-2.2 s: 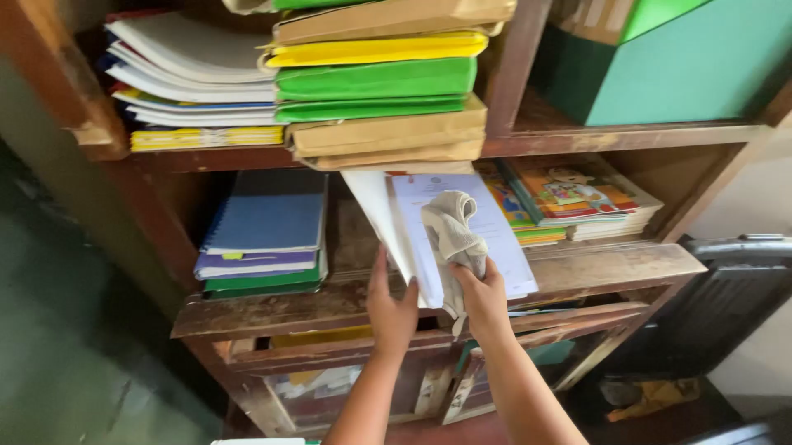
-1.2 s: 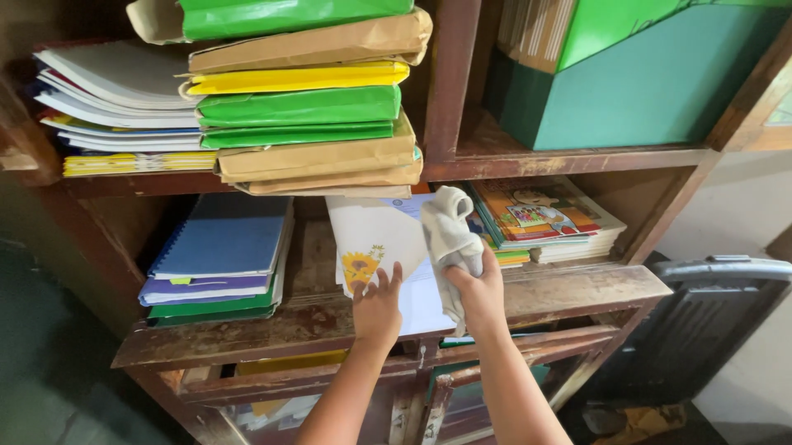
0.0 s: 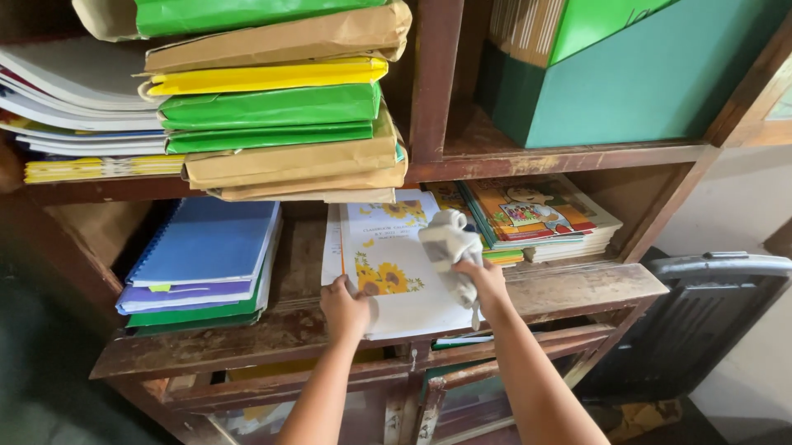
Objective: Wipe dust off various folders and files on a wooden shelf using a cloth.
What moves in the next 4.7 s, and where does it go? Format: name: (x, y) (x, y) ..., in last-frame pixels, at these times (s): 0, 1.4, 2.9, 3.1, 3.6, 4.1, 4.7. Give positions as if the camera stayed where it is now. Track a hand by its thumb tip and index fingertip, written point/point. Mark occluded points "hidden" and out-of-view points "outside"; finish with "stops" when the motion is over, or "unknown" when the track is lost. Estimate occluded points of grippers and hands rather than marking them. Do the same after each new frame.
grey and white striped cloth: (450, 253) (412, 334) outside outside outside outside outside
stack of white papers with sunflower cover: (398, 266) (394, 311) outside outside outside outside outside
left hand: (367, 294)/(348, 277) (340, 336)/(326, 312) outside outside outside outside outside
right hand: (447, 263)/(462, 258) (403, 358)/(423, 334) outside outside outside outside outside

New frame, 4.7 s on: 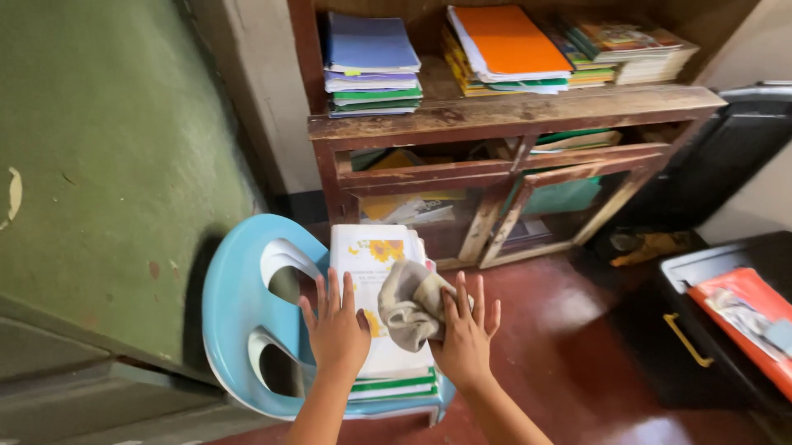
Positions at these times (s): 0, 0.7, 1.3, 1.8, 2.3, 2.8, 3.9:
grey and white striped cloth: (415, 305) (561, 273) (612, 202) (595, 121) (572, 82) (568, 67) (572, 48)
orange folder with black spine: (507, 42) (507, 42) (507, 42) (507, 42) (507, 42) (507, 42) (499, 59)
left hand: (360, 314)/(345, 275) (507, 304)/(490, 255) (574, 213)/(566, 171) (555, 131)/(545, 91) (544, 95)/(529, 57) (524, 94)/(523, 64) (523, 98)/(523, 69)
right hand: (432, 334)/(445, 290) (584, 321)/(606, 261) (632, 245)/(654, 190) (612, 158)/(628, 106) (595, 105)/(588, 62) (581, 77)/(577, 63) (578, 57)/(577, 60)

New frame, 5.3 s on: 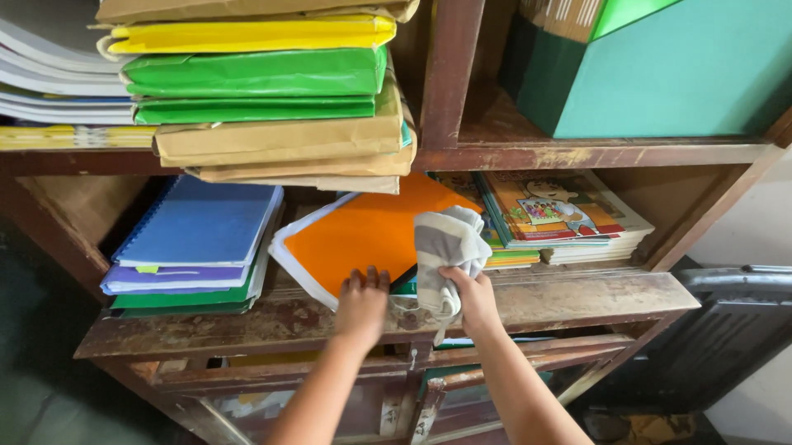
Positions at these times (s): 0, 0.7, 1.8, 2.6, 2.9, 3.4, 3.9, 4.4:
grey and white striped cloth: (448, 256) (458, 251) (454, 234) (464, 236) (470, 249) (473, 278) (388, 264) (352, 281)
orange folder with black spine: (369, 239) (372, 253) (388, 255) (386, 262) (390, 259) (390, 261) (386, 264) (403, 257)
left hand: (375, 292)/(386, 274) (334, 317)/(312, 274) (364, 291)/(346, 282) (413, 312)/(377, 287) (387, 310)/(348, 282) (355, 304)/(326, 277) (340, 305)/(317, 277) (341, 301)/(336, 283)
right hand: (438, 268)/(445, 267) (446, 259)/(469, 260) (451, 243)/(469, 235) (472, 244)/(477, 241) (474, 259)/(481, 258) (471, 288)/(477, 284) (395, 301)/(417, 258) (348, 331)/(349, 280)

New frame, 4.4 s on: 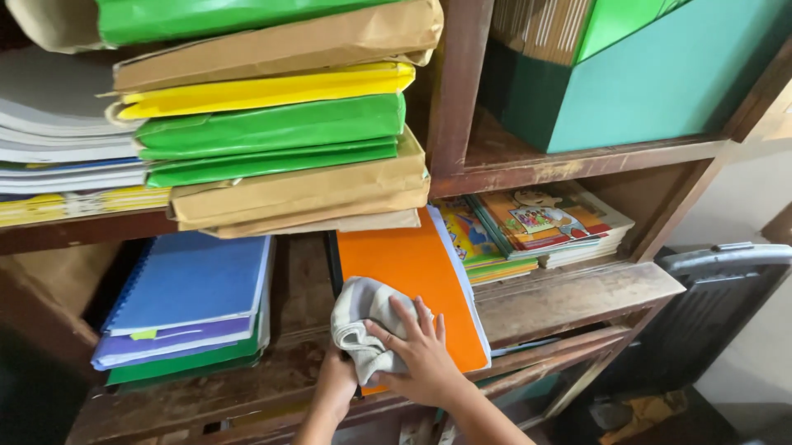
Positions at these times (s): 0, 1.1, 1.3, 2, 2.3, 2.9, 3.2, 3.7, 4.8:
grey and white striped cloth: (370, 326) (429, 250) (445, 234) (422, 226) (347, 272) (403, 288) (421, 315) (389, 340) (301, 321)
orange folder with black spine: (408, 290) (411, 306) (411, 308) (406, 302) (404, 305) (415, 296) (408, 297) stops
left hand: (356, 347)/(347, 327) (376, 340)/(341, 307) (373, 342)/(356, 293) (384, 339)/(386, 304) (380, 347)/(385, 306) (347, 339)/(357, 337) (344, 342)/(359, 335) (353, 362)/(365, 348) (334, 346)/(308, 322)
right hand: (373, 379)/(367, 326) (440, 273)/(447, 241) (442, 258)/(457, 241) (417, 247)/(431, 223) (371, 287)/(363, 256) (418, 330)/(416, 294) (433, 354)/(431, 314) (413, 383)/(396, 342) (347, 385)/(329, 311)

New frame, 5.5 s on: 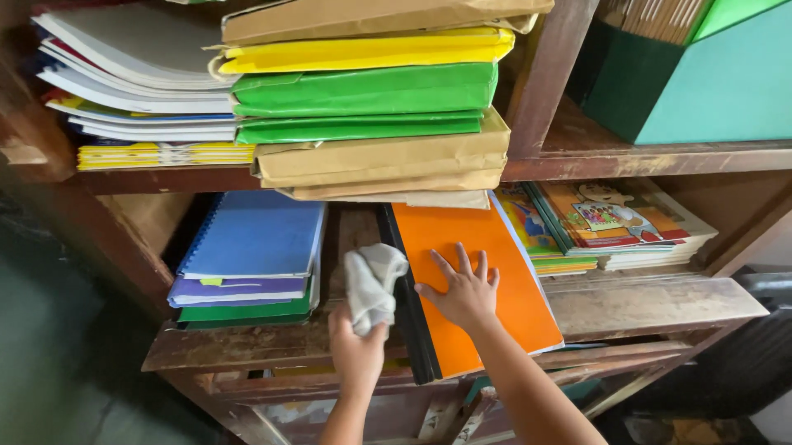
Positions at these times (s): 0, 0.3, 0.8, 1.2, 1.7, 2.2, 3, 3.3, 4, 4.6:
grey and white striped cloth: (372, 284) (394, 265) (389, 233) (397, 268) (416, 338) (514, 274) (555, 302) (549, 291) (542, 288) (567, 294)
left hand: (384, 322)/(359, 300) (389, 301)/(384, 276) (391, 253)/(385, 233) (391, 316)/(395, 286) (396, 383)/(414, 359) (518, 320)/(497, 278) (487, 322)/(474, 291) (454, 299)/(426, 267) (439, 317)/(416, 273) (532, 341)/(528, 303)
right hand: (416, 287)/(435, 252) (426, 283)/(432, 248) (421, 273)/(434, 242) (433, 275)/(436, 240) (438, 280)/(443, 254) (572, 278)/(533, 276) (575, 294)/(555, 299) (555, 280)/(539, 283) (548, 275)/(531, 282) (601, 268)/(570, 277)

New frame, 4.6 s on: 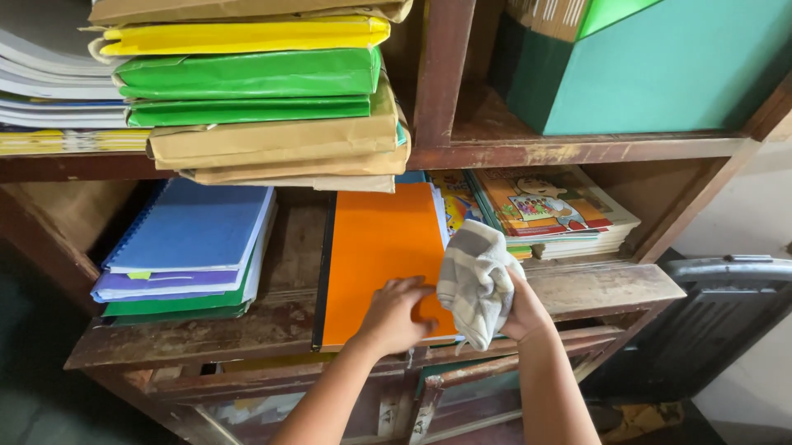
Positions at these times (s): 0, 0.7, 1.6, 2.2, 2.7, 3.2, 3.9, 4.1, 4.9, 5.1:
grey and white striped cloth: (476, 282) (494, 272) (469, 285) (445, 283) (519, 340) (548, 353) (520, 319) (485, 309) (362, 276) (383, 238)
orange folder with black spine: (387, 263) (380, 253) (363, 266) (381, 279) (451, 294) (485, 308) (452, 305) (421, 297) (384, 287) (384, 288)
left hand: (436, 325)/(436, 290) (416, 295)/(417, 279) (428, 285)/(413, 262) (402, 284)/(403, 269) (464, 302)/(471, 273) (477, 312)/(480, 280) (395, 327)/(403, 307) (363, 331)/(370, 309) (338, 317)/(319, 289) (339, 324)/(324, 295)
right hand: (504, 256)/(481, 266) (537, 300)/(511, 294) (500, 270)/(468, 243) (461, 261)/(430, 234) (488, 280)/(462, 261) (515, 339)/(494, 323) (534, 320)/(512, 312) (513, 311)/(494, 306) (361, 319)/(350, 274) (374, 278)/(374, 235)

